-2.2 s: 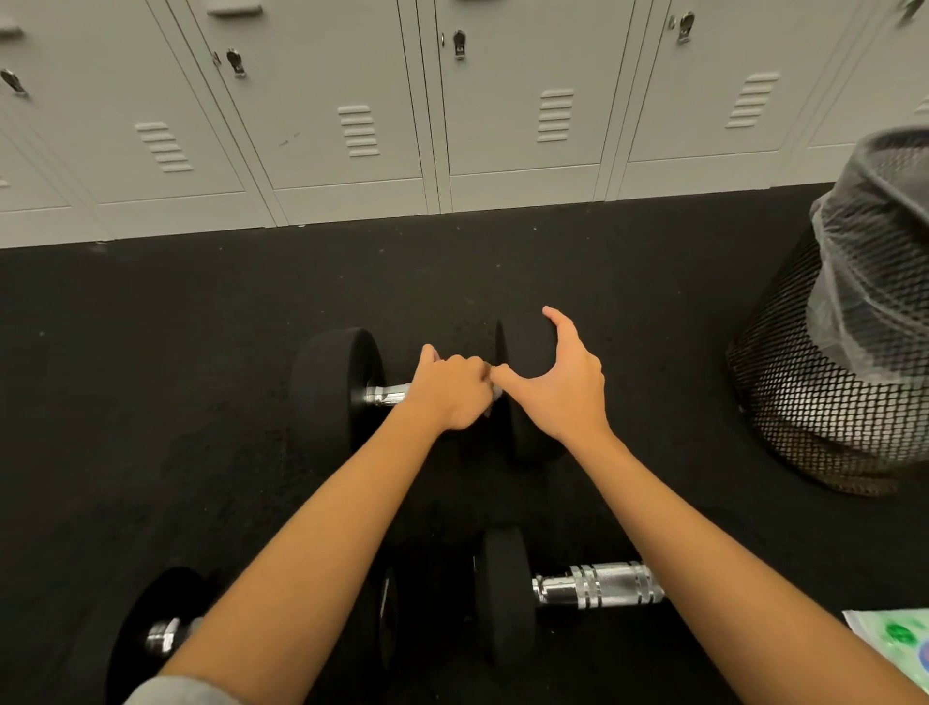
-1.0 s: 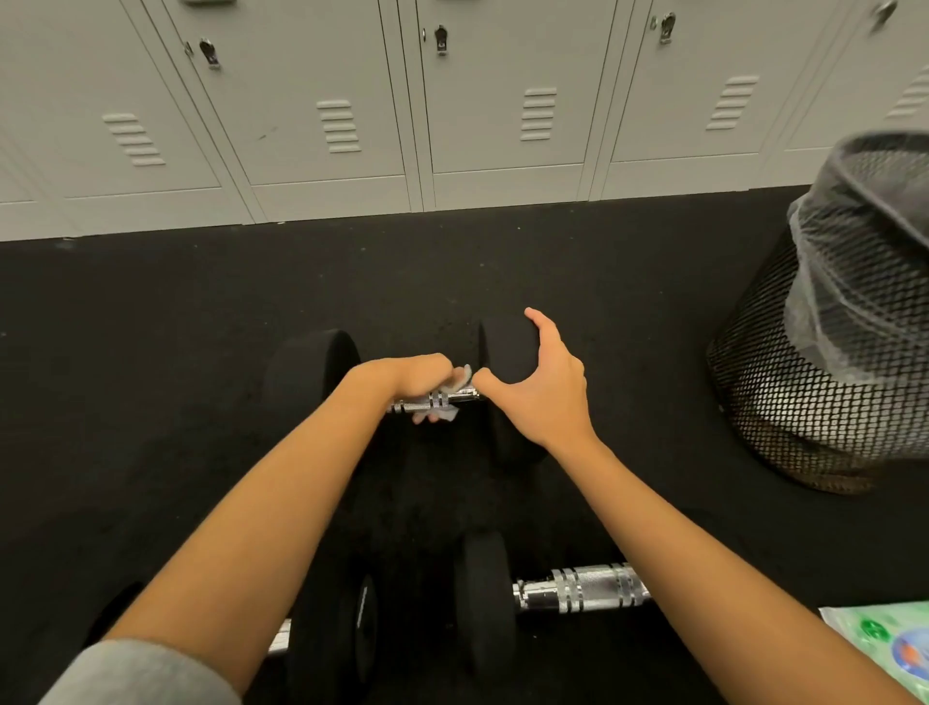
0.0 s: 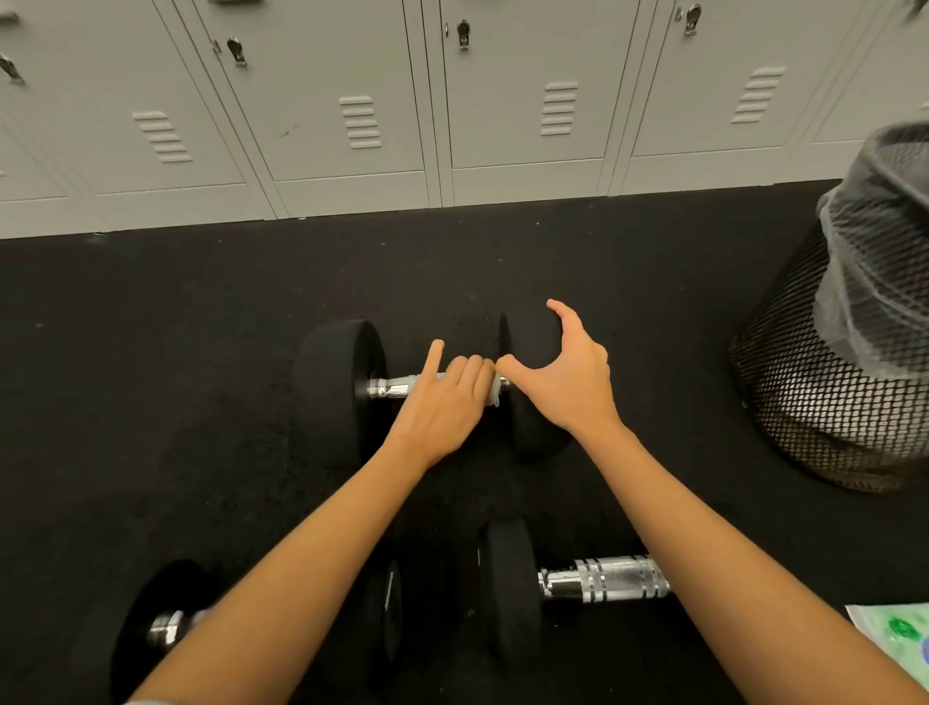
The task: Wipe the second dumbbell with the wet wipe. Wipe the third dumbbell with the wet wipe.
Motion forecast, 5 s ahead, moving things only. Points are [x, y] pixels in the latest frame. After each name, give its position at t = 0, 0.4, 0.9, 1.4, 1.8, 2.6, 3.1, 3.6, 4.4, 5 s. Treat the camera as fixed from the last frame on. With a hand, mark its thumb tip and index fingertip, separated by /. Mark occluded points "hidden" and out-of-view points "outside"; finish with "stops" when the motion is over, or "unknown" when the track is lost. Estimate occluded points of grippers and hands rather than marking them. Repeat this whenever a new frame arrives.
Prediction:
white wet wipe: [489, 391] [473, 389] [441, 387] [403, 450] [303, 454] [175, 558] [227, 600] [214, 640] [162, 658] [170, 638]
left hand: [469, 400]/[476, 369] [454, 398]/[464, 369] [411, 418]/[417, 380] [412, 460]/[412, 433] [317, 459]/[316, 433] [120, 574]/[144, 556] [104, 579]/[137, 557] [107, 580]/[131, 558] [109, 576]/[135, 554] [112, 574]/[134, 554]
right hand: [497, 353]/[553, 294] [498, 358]/[553, 295] [498, 359]/[558, 297] [431, 402]/[430, 368] [331, 432]/[330, 468] [158, 530]/[157, 527] [200, 688]/[167, 651] [194, 625]/[222, 566] [180, 645]/[168, 550] [173, 641]/[188, 618]

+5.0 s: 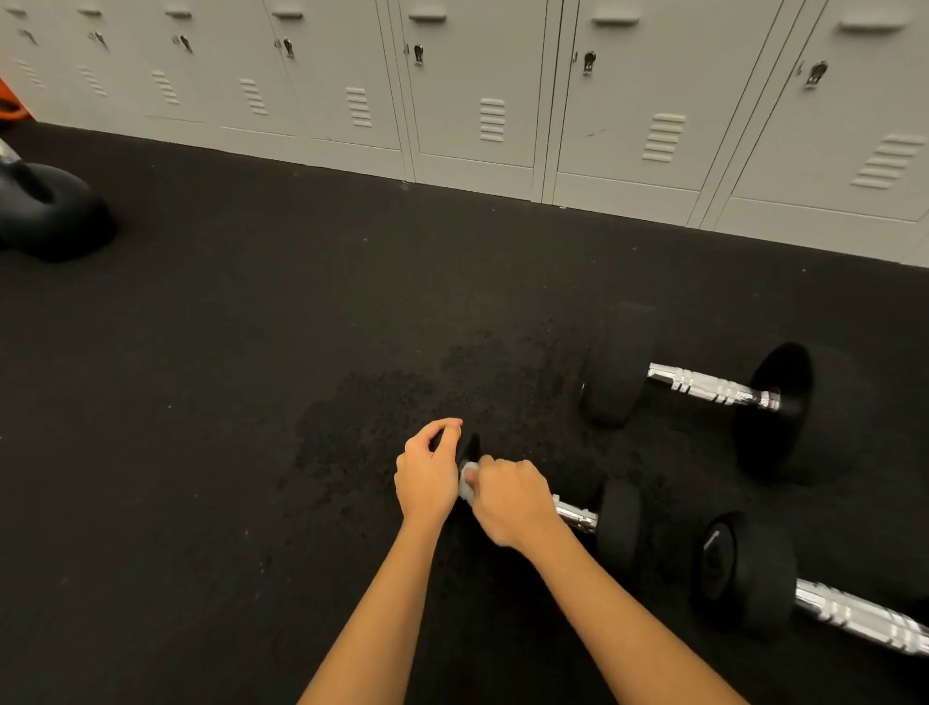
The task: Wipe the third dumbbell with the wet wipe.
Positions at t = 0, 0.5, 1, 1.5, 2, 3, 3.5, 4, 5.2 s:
white wet wipe: [467, 481] [475, 489] [491, 473] [470, 495] [467, 485] [463, 484] [474, 493] [476, 484] [480, 495]
right hand: [474, 483]/[476, 474] [492, 521]/[493, 472] [493, 476]/[492, 460] [461, 507]/[473, 456] [483, 501]/[481, 452] [474, 495]/[479, 461] [500, 513]/[480, 463] [504, 522]/[475, 482] [500, 507]/[475, 456]

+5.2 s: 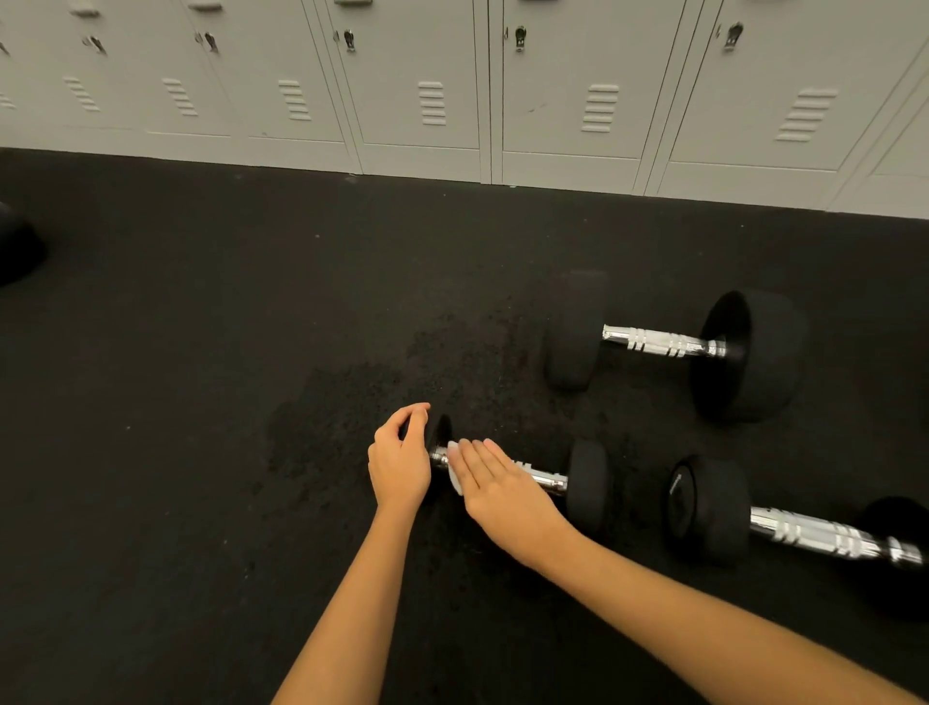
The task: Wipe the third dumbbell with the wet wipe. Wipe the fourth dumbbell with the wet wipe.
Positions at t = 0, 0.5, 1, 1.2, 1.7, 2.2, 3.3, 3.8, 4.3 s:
white wet wipe: [456, 471] [484, 471] [509, 433] [495, 441] [508, 444] [554, 469] [517, 497] [547, 503] hidden
left hand: [416, 408]/[427, 402] [417, 407]/[427, 400] [493, 429]/[498, 404] [492, 426]/[516, 417] [496, 429]/[524, 439] [545, 462]/[555, 431] [529, 475]/[518, 486] [550, 489]/[544, 489] [560, 471]/[550, 479]
right hand: [476, 480]/[447, 434] [516, 484]/[482, 442] [509, 420]/[508, 419] [510, 409]/[491, 427] [517, 420]/[515, 424] [571, 427]/[570, 424] [571, 434]/[564, 437] stops

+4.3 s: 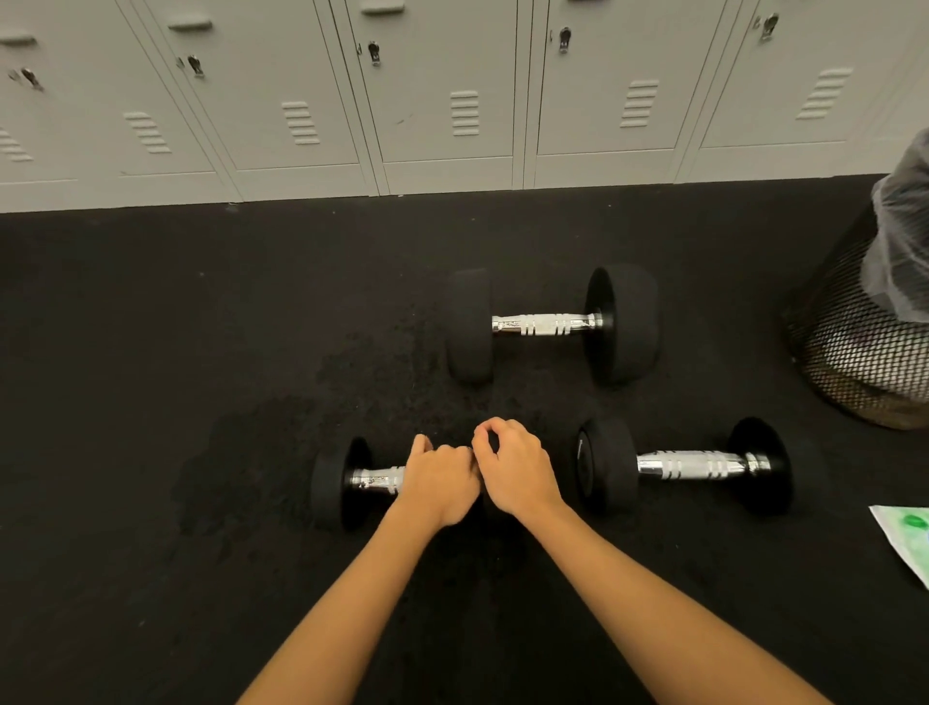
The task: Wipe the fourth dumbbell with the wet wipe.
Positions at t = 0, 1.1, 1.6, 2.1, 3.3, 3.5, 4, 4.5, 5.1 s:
white wet wipe: hidden [466, 460] [456, 482] [476, 479] [476, 473] [472, 465] [446, 467] [418, 469] [423, 464]
left hand: [475, 462]/[470, 472] [458, 453]/[453, 476] [447, 491]/[448, 470] [469, 484]/[474, 473] [462, 484]/[464, 474] [465, 468]/[466, 476] [465, 490]/[476, 461] [396, 485]/[408, 456] [421, 455]/[416, 437]

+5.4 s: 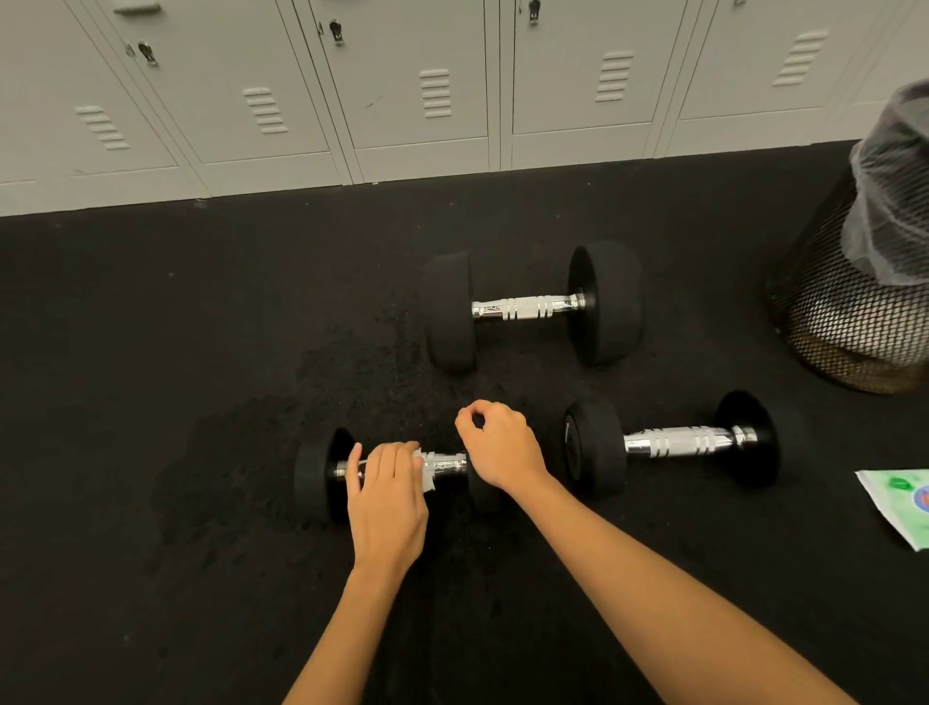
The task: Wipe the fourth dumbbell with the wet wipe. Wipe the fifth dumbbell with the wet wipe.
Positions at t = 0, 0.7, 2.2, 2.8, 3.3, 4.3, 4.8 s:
white wet wipe: [425, 470] [456, 470] [416, 447] [478, 339] [655, 341] [623, 435] [633, 431]
left hand: [413, 462]/[418, 451] [450, 458]/[455, 457] [411, 455]/[428, 431] [491, 340]/[470, 314] [582, 355]/[594, 350] [613, 390]/[617, 388] [611, 392]/[603, 377]
right hand: [463, 407]/[464, 410] [463, 407]/[463, 410] [458, 409]/[459, 407] [464, 315]/[469, 336] [633, 329]/[634, 322] [633, 445]/[616, 416] [642, 433]/[619, 417]

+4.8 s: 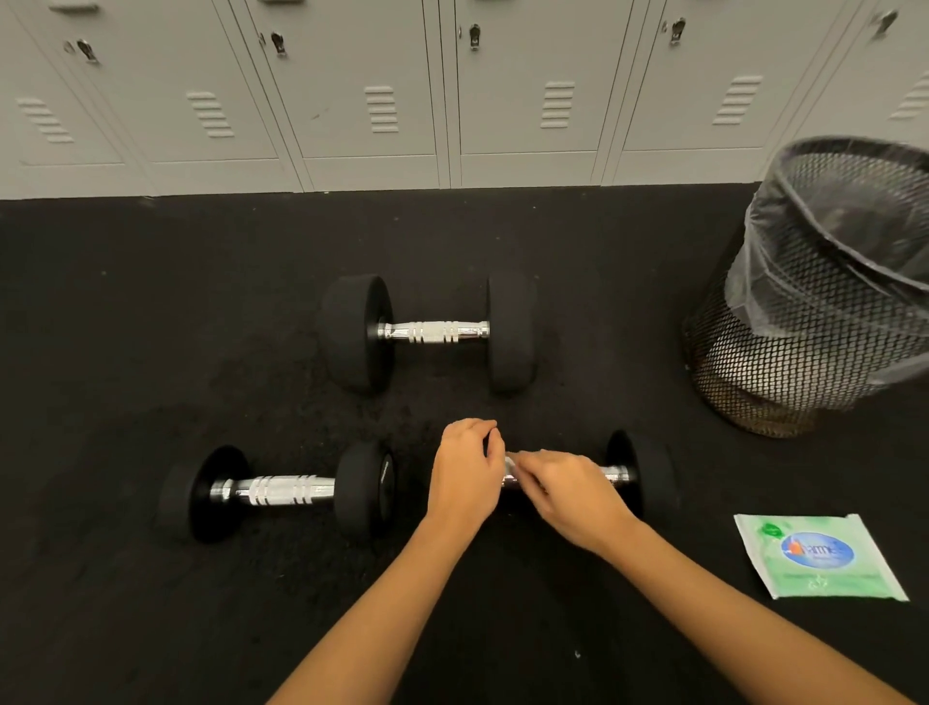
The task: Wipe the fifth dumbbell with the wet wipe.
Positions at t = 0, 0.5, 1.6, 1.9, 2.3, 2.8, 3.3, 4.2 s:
white wet wipe: [509, 465] [509, 458] [517, 455] [512, 458] [504, 462] [513, 488] [522, 459] [513, 461]
left hand: [492, 426]/[491, 409] [491, 425]/[496, 413] [495, 426]/[505, 433] stops
right hand: [516, 468]/[500, 450] [513, 458]/[505, 460] [526, 458]/[514, 457] [507, 460]/[501, 482] [503, 469]/[490, 471] [510, 504]/[502, 468] [513, 495]/[502, 466] [521, 508]/[502, 491]

